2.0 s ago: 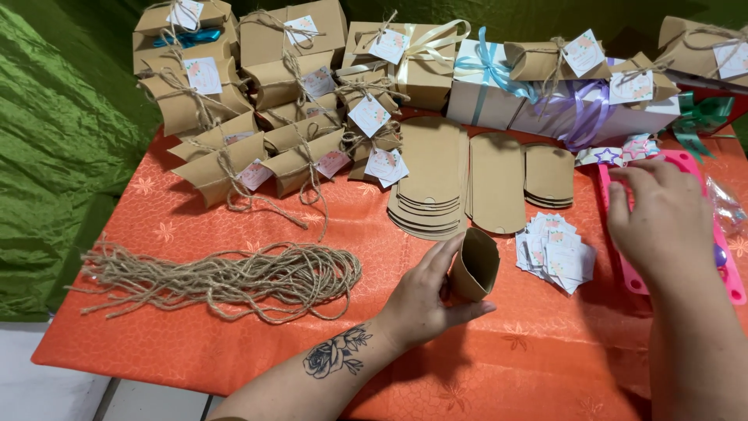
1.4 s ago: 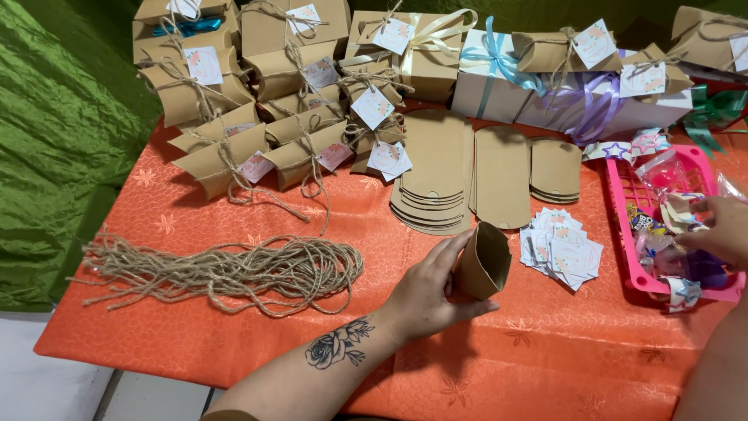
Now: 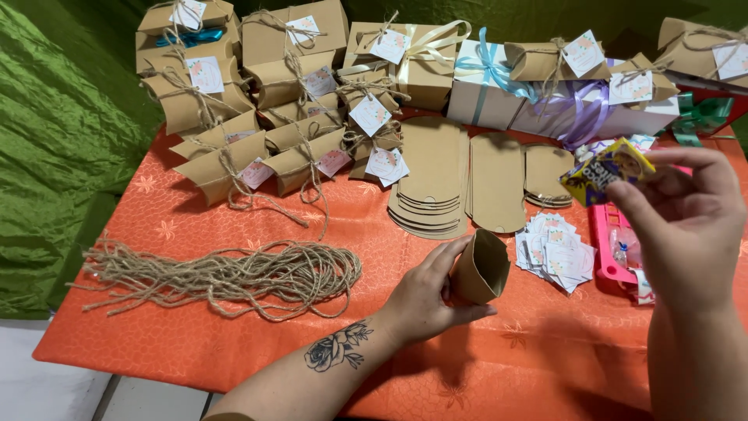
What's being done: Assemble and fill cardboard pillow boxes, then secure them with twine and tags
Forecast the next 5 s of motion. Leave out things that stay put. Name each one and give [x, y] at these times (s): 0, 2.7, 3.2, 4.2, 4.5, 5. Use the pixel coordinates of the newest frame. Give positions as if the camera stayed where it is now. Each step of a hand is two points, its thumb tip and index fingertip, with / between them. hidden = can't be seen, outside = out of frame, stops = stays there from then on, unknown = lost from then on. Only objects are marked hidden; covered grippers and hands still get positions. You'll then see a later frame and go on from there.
kraft cardboard pillow box: [479, 269] [477, 266] [481, 267] [465, 288] [449, 273] [450, 267]
left hand: [491, 315]/[472, 237] [489, 314]/[470, 235] [490, 314]/[473, 235] [435, 282]/[480, 248] [417, 274]/[476, 241] [420, 263]/[476, 242]

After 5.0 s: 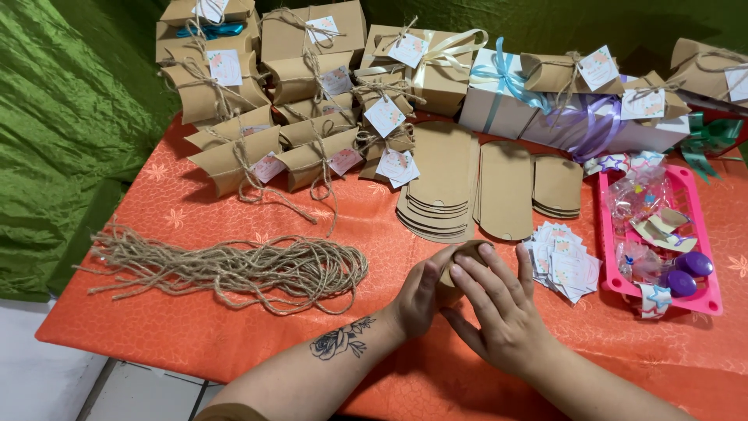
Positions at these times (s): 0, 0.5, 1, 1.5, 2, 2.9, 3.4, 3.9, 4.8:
kraft cardboard pillow box: [458, 269] [466, 280] [469, 280] [468, 291] [469, 297] [486, 221] [479, 262] [470, 286] [504, 306]
left hand: [430, 263]/[485, 246] [438, 264]/[496, 259] [446, 278]/[482, 240] [466, 288]/[468, 268] [471, 286]/[472, 279] [429, 222]/[428, 213] [453, 248]/[434, 220] [456, 270]/[440, 251] [460, 254]/[464, 247]
right hand: [448, 306]/[455, 272] [465, 303]/[483, 269] [481, 295]/[464, 278] [508, 290]/[491, 290] [495, 295]/[488, 283] [539, 221]/[538, 226] [495, 252]/[492, 252] [475, 260]/[476, 243] [351, 265]/[349, 262]

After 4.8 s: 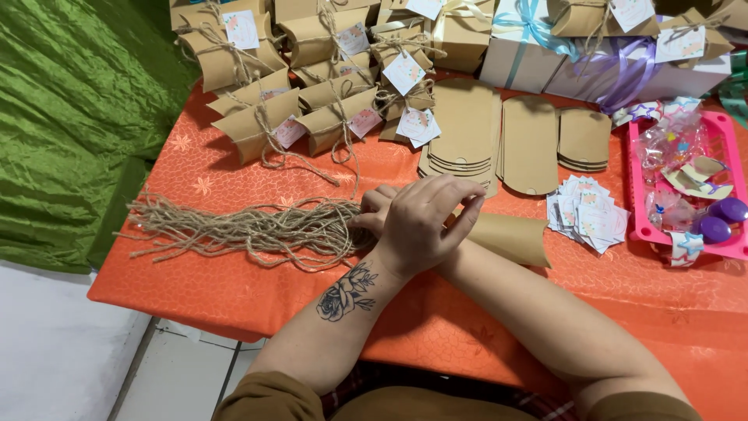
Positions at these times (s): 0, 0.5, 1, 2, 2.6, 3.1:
strand of jute twine: hidden [334, 200] [326, 198] [507, 268] [514, 209] [509, 238]
left hand: [481, 198]/[485, 191] [483, 202]/[485, 188] [448, 177]/[417, 145] [488, 224]/[487, 227] [456, 205]/[456, 207] [444, 233]/[447, 238]
right hand: [370, 224]/[368, 222] [362, 222]/[364, 211] [421, 168]/[422, 162] [555, 238]/[544, 236] [573, 214]/[577, 223] [574, 246]/[574, 251]

